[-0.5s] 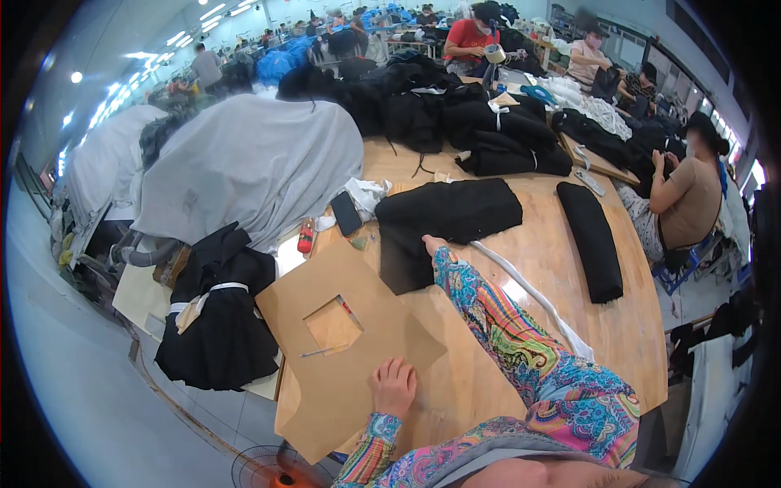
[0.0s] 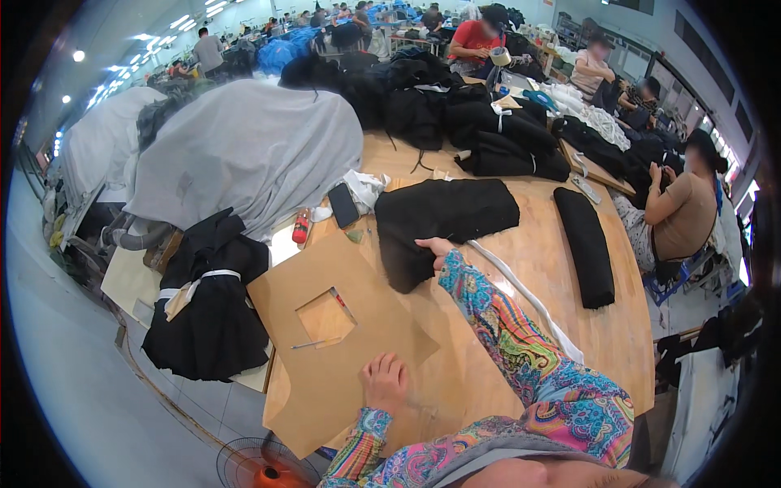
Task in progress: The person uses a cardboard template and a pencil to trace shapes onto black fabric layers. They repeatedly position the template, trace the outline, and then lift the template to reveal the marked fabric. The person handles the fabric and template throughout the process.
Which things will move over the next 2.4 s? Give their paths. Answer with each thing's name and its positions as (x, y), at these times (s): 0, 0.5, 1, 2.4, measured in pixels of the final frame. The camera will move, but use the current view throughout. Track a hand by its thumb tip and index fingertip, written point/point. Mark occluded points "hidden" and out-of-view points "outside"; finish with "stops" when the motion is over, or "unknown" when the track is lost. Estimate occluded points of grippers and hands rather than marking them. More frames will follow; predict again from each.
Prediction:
folded stack of black fabric pieces: (439, 220) (467, 280) (474, 291) (485, 256)
left hand: (401, 370)/(398, 365) (436, 348)/(429, 332) (492, 350)/(485, 335) (460, 303)/(418, 276)
right hand: (412, 241)/(413, 245) (498, 313)/(488, 310) (524, 352)/(504, 348) (510, 217)/(504, 217)

